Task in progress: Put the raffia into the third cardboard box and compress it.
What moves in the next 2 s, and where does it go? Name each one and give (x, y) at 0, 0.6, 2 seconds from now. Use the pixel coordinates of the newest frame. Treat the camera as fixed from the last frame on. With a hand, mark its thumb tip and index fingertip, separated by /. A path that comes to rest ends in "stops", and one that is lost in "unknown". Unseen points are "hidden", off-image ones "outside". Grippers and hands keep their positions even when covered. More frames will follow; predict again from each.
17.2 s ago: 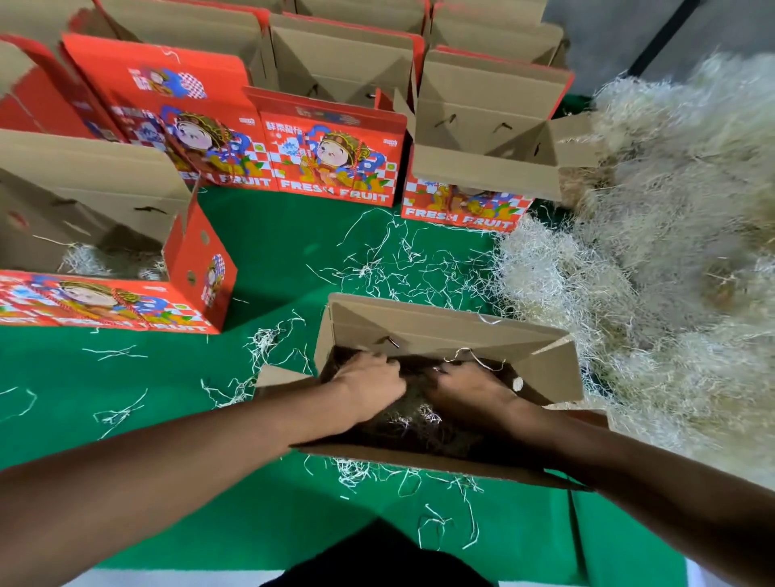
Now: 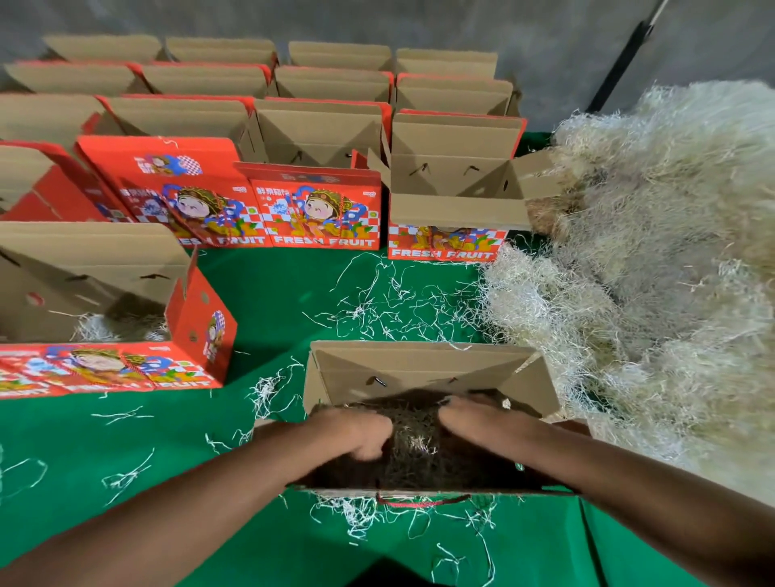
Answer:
red cardboard fruit box: (430, 424) (430, 424) (229, 454)
small bunch of pale raffia: (415, 442) (423, 445) (201, 471)
left hand: (367, 449)/(363, 451) (432, 384)/(447, 378) (360, 355)/(346, 371)
right hand: (453, 440)/(456, 447) (498, 363)/(485, 356) (346, 385)/(346, 390)

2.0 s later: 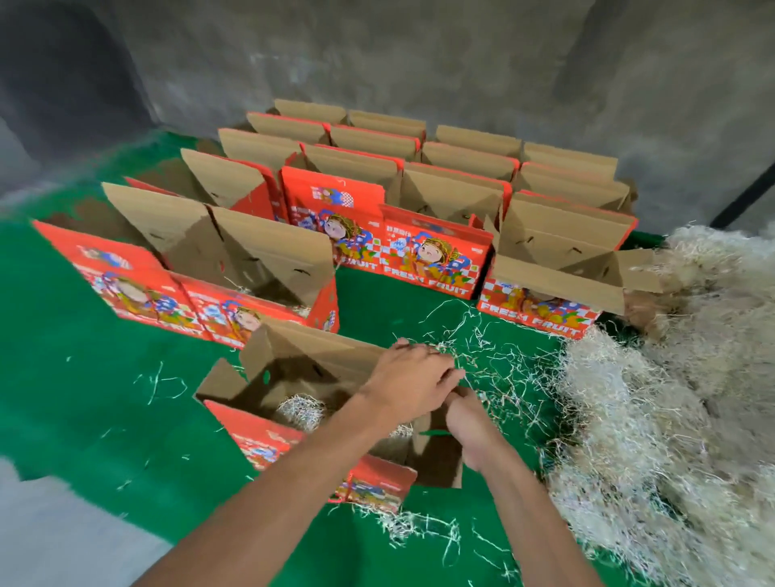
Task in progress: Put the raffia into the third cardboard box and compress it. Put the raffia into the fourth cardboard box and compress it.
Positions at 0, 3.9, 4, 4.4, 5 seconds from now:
red cardboard fruit box: (327, 418) (222, 363) stops
red cardboard fruit box: (212, 191) (470, 313) (486, 330) (501, 382) (514, 420)
left hand: (458, 367)/(440, 378) (555, 323)/(551, 316) (576, 345)/(566, 340) (617, 398)/(601, 413) (595, 367)/(591, 367)

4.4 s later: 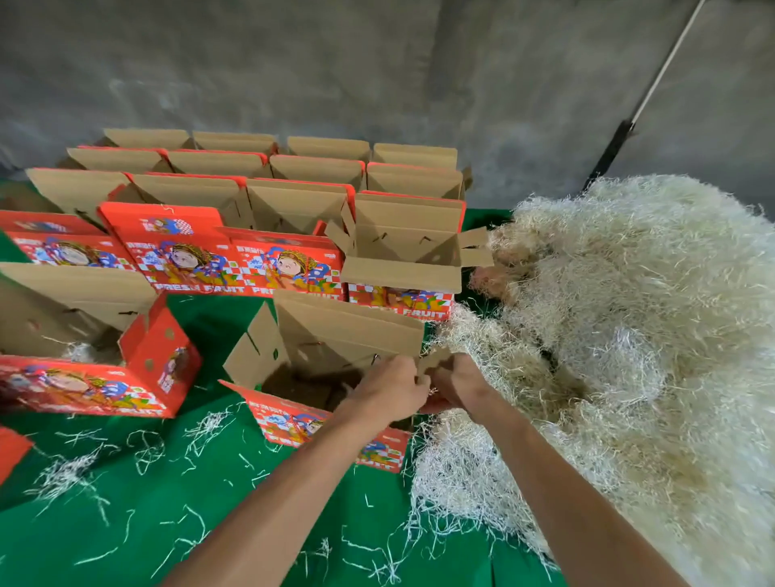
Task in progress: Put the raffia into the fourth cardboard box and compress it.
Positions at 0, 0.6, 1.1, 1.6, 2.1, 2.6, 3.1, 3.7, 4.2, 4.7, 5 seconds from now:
red cardboard fruit box: (329, 385) (342, 420) (318, 431) stops
fluffy bunch of pale raffia: hidden hidden hidden hidden (498, 346) (492, 349) (495, 263) (349, 301) (336, 383) (326, 434) (324, 440)
left hand: (425, 375)/(410, 394) (410, 350)/(408, 351) (498, 345)/(496, 349) (513, 377)/(511, 377) (483, 369)/(485, 373) (483, 359)/(483, 363) (452, 283)/(441, 287) (309, 259)/(335, 266) (334, 344)/(332, 340) (310, 376)/(307, 384) (296, 391)/(304, 410)
right hand: (429, 380)/(423, 375) (442, 363)/(436, 387) (510, 347)/(507, 351) (525, 394)/(538, 376) (517, 358)/(530, 332) (507, 369)/(504, 357) (500, 242)/(525, 224) (394, 262)/(381, 253) (348, 352)/(342, 383) (361, 366)/(370, 409) (363, 372)/(372, 414)

